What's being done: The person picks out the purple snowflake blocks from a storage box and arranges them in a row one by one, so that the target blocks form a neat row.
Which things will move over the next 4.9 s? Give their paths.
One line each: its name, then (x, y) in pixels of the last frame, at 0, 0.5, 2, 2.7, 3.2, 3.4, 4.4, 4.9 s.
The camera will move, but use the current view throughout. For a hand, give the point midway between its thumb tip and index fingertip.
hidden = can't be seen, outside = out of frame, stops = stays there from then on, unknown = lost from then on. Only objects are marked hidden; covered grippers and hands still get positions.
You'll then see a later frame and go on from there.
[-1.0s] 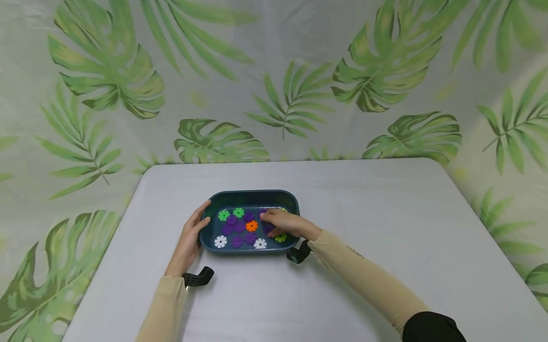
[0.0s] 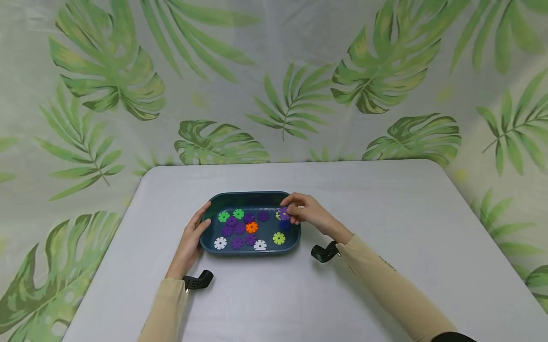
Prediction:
purple snowflake block: (283, 214) (315, 219) stops
purple snowflake block: (250, 240) (250, 240) (251, 239) (318, 213) (329, 220) stops
purple snowflake block: (237, 244) (237, 244) (237, 244) (237, 244) (237, 244) (237, 244) (238, 243) (255, 227)
right hand: (288, 208) (321, 212) (253, 236) (322, 207) (333, 211) (315, 205) (240, 239) (260, 223)

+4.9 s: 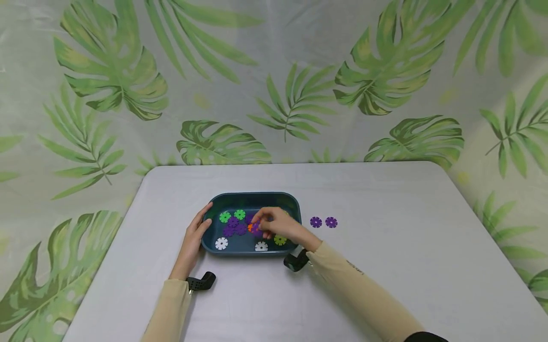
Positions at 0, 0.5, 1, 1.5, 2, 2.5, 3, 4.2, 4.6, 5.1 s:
purple snowflake block: (256, 228) (342, 217) (345, 222) stops
purple snowflake block: (264, 217) (264, 217) (264, 217) (264, 217) (264, 217) (265, 218) (325, 205) (358, 223) stops
right hand: (261, 224) (345, 211) (337, 203) (270, 203) (265, 214) (268, 217) (327, 201) (274, 201) (249, 214) (256, 220)

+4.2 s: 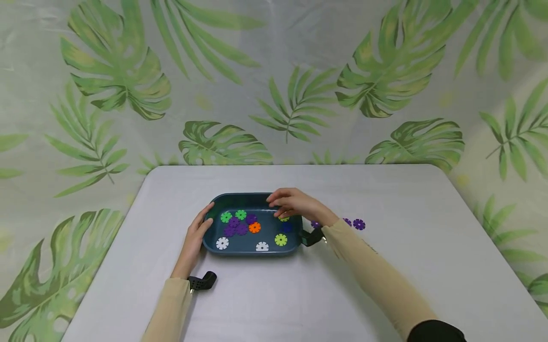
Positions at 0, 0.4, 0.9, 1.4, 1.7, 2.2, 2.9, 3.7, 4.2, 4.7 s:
purple snowflake block: (251, 219) (251, 219) (255, 220) (310, 203) (367, 219) (373, 225) stops
purple snowflake block: (242, 229) (242, 229) (242, 229) (242, 229) (242, 229) (242, 229) (242, 229) (242, 230) (287, 209) (383, 219)
right hand: (275, 201) (250, 214) (256, 220) (311, 199) (368, 213) (363, 209) (253, 212) (245, 224) (291, 203) (384, 215)

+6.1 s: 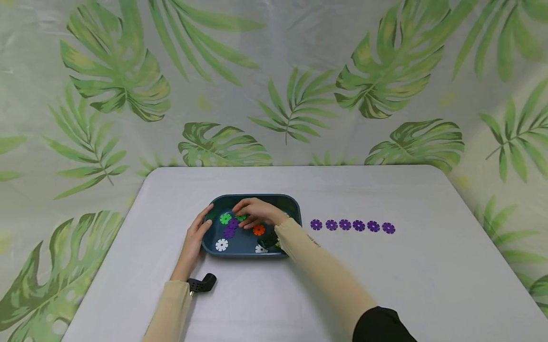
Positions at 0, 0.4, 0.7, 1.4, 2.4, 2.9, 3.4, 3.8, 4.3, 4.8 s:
purple snowflake block: (233, 223) (233, 224) (231, 227) (241, 221) (396, 222) (403, 228) stops
purple snowflake block: (229, 233) (229, 233) (229, 233) (229, 233) (229, 233) (229, 233) (229, 233) (229, 233) (225, 234) (246, 228)
right hand: (240, 212) (238, 219) (237, 220) (245, 214) (396, 216) (388, 211) (290, 202) (238, 220) (227, 230) (246, 224)

